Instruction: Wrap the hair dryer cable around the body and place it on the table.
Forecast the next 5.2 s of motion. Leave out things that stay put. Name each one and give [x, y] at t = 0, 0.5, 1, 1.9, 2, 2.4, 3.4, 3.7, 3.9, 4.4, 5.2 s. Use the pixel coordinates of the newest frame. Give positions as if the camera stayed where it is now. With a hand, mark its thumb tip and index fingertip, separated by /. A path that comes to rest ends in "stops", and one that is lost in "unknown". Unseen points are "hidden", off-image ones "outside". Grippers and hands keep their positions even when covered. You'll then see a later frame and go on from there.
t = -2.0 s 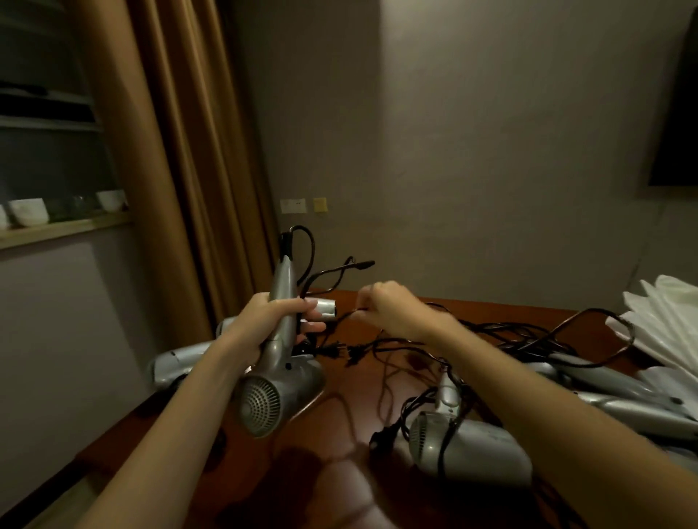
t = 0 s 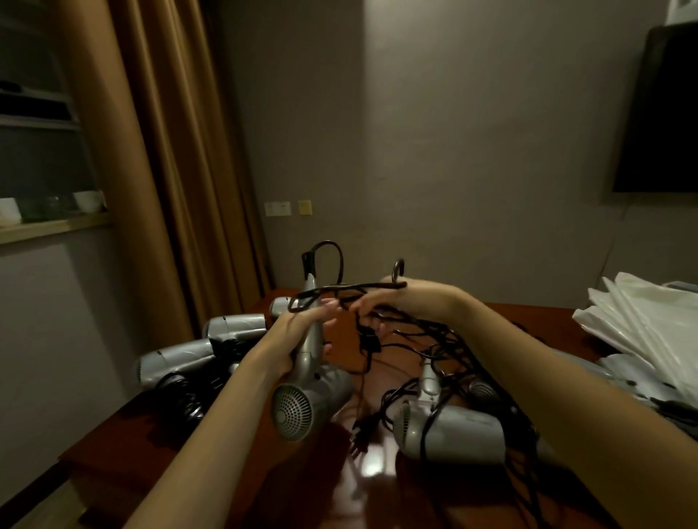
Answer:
silver hair dryer with black cord: [310, 382] [325, 359] [402, 325] [424, 306] [431, 299] [454, 301] [434, 303] [441, 318] [457, 331] [448, 320] [424, 312]
left hand: [339, 306]/[342, 303] [353, 279]/[354, 271] [449, 254]/[437, 261] [511, 325]/[501, 312] [512, 336]/[505, 307] [442, 286]/[450, 297] [408, 296]/[430, 302] [420, 305]/[438, 310] [452, 310]/[447, 319] [432, 309]/[431, 310] [408, 303]/[405, 305]
right hand: [362, 309]/[365, 324] [373, 247]/[360, 247] [533, 229]/[524, 225] [506, 299]/[518, 327] [514, 307]/[516, 327] [536, 297]/[531, 309] [561, 288]/[533, 296] [519, 345]/[504, 345] [541, 353]/[529, 353] [535, 306]/[523, 314] [523, 296]/[512, 287]

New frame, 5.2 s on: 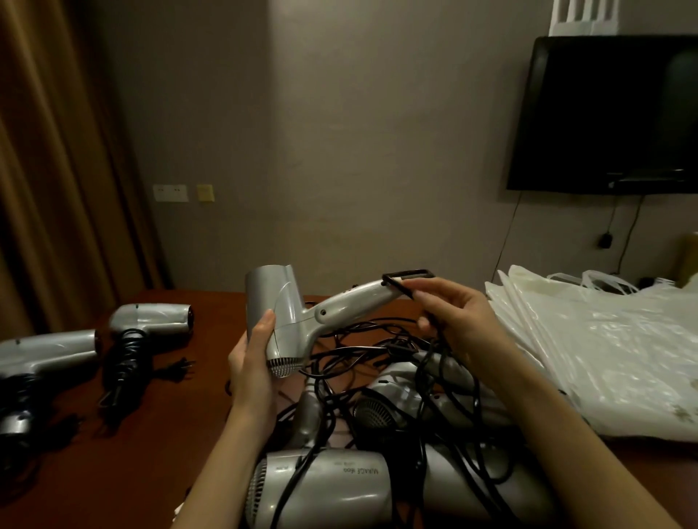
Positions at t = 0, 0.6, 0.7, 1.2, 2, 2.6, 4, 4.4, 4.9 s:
silver hair dryer with black cord: [297, 323] [317, 329] [327, 338] [336, 345] [281, 319] [323, 338] [324, 337] [331, 343] [299, 326]
left hand: [276, 311]/[282, 311] [300, 323]/[315, 319] [308, 335]/[331, 332] [319, 337]/[318, 307] [257, 312]/[263, 306] [302, 328]/[327, 327] [304, 325]/[313, 320] [316, 333]/[315, 312] [277, 319]/[283, 307]
right hand: [413, 298]/[402, 286] [426, 342]/[436, 355] [431, 369]/[442, 368] [442, 301]/[451, 336] [391, 317]/[370, 340] [434, 349]/[419, 349] [444, 349]/[461, 361] [443, 312]/[444, 334] [399, 342]/[384, 353]

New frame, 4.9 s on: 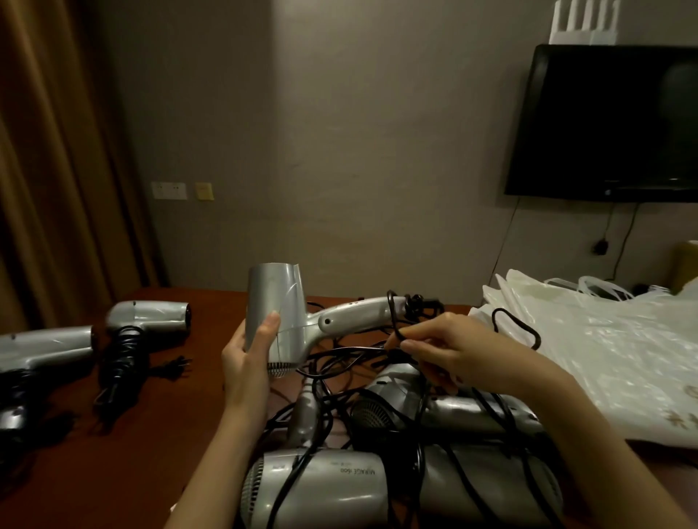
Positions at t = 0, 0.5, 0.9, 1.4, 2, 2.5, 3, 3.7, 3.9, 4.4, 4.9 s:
silver hair dryer with black cord: [298, 325] [301, 324] [301, 323] [338, 352] [303, 323] [285, 315] [302, 320] [315, 334] [298, 325] [278, 318] [295, 318]
left hand: [276, 317]/[282, 306] [283, 314]/[289, 307] [279, 312]/[297, 311] [326, 349]/[323, 317] [288, 319]/[282, 294] [267, 314]/[268, 295] [283, 314]/[295, 301] [298, 330]/[297, 303] [280, 323]/[278, 299] [257, 316]/[257, 298] [278, 314]/[283, 302]
right hand: [397, 343]/[382, 353] [410, 338]/[417, 362] [406, 334]/[403, 354] [448, 358]/[457, 364] [431, 298]/[425, 304] [430, 327]/[397, 311] [412, 342]/[427, 381] [442, 293]/[426, 311] [432, 304]/[404, 297] [406, 334]/[377, 304] [408, 348]/[398, 351]

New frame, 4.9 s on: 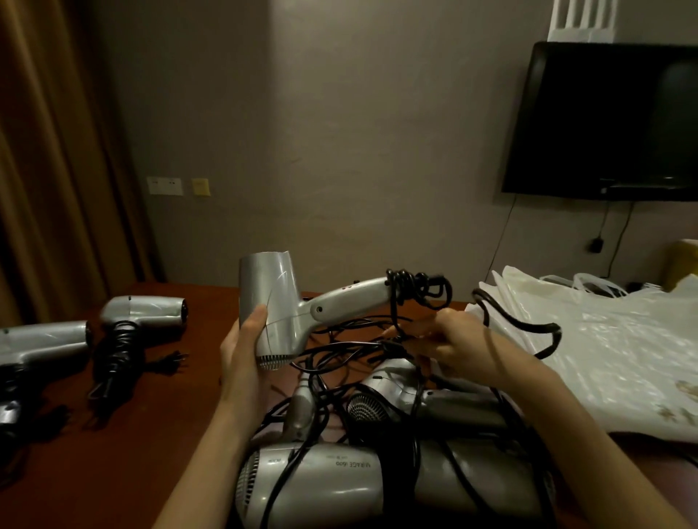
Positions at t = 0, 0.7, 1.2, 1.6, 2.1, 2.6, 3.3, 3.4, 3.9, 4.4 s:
silver hair dryer with black cord: [291, 313] [317, 337] [319, 329] [308, 319] [291, 323] [302, 323] [307, 345] [308, 346] [299, 328] [291, 326]
left hand: [274, 308]/[279, 297] [296, 326]/[322, 319] [312, 326]/[303, 297] [312, 332]/[293, 298] [282, 324]/[274, 306] [280, 314]/[302, 311] [291, 346]/[295, 309] [295, 351]/[298, 309] [292, 331]/[286, 295] [276, 325]/[274, 298]
right hand: [405, 343]/[394, 345] [428, 343]/[455, 356] [443, 293]/[444, 321] [414, 305]/[391, 291] [416, 314]/[394, 307] [390, 336]/[407, 379] [414, 351]/[432, 366] [417, 322]/[427, 348] [410, 304]/[404, 305] [420, 319]/[393, 322]

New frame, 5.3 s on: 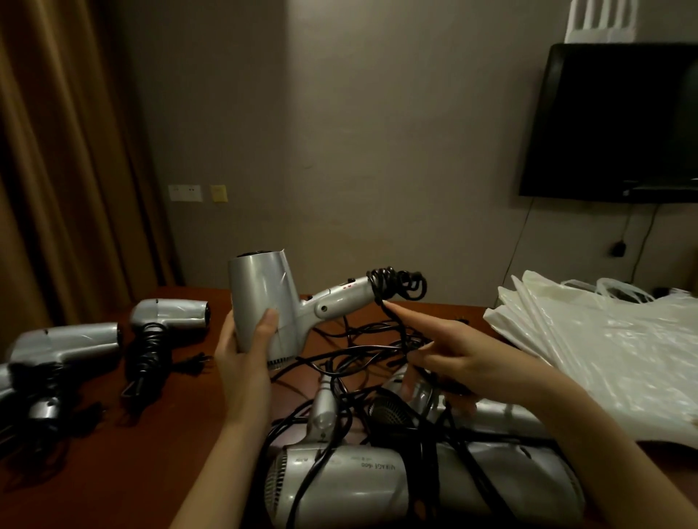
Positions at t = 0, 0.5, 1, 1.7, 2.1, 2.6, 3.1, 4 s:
silver hair dryer with black cord: [287, 311] [308, 312] [349, 348] [327, 327] [323, 325] [301, 316] [310, 318] [318, 319]
left hand: [274, 312]/[264, 291] [293, 312]/[303, 294] [336, 370]/[355, 337] [315, 328]/[309, 300] [311, 324]/[304, 299] [283, 317]/[276, 294] [306, 324]/[280, 290] [296, 309]/[314, 303]
right hand: [406, 353]/[377, 293] [410, 343]/[394, 350] [448, 351]/[461, 362] [468, 310]/[447, 304] [473, 308]/[441, 291] [435, 323]/[416, 299] [406, 347]/[378, 319] [413, 355]/[430, 389]

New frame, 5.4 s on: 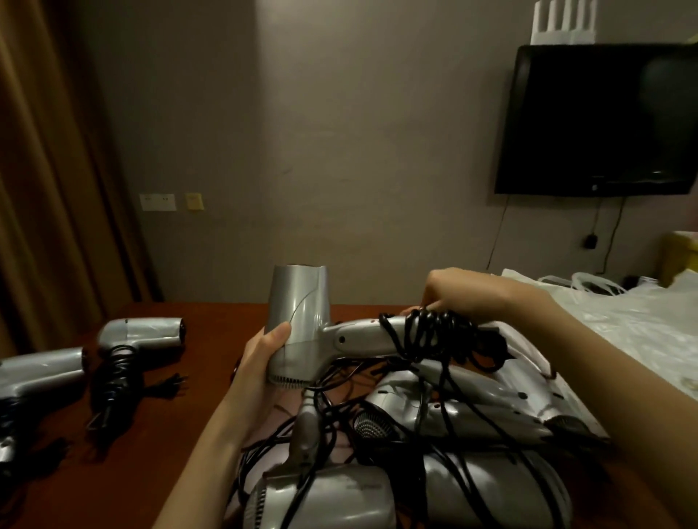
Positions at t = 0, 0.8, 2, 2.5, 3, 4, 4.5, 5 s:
silver hair dryer with black cord: [317, 335] [313, 345] [269, 337] [271, 335] [293, 334] [327, 365] [320, 356] [312, 349]
left hand: [297, 326]/[321, 320] [291, 350]/[316, 327] [259, 332]/[253, 325] [255, 332]/[249, 322] [266, 328]/[296, 320] [313, 368]/[314, 336] [309, 353]/[308, 327] [296, 346]/[296, 324]
right hand: [417, 312]/[441, 325] [411, 285]/[397, 227] [385, 298]/[404, 327] [340, 371]/[333, 375] [362, 362]/[367, 361] [414, 319]/[400, 300] [432, 328]/[433, 319] [444, 304]/[454, 300]

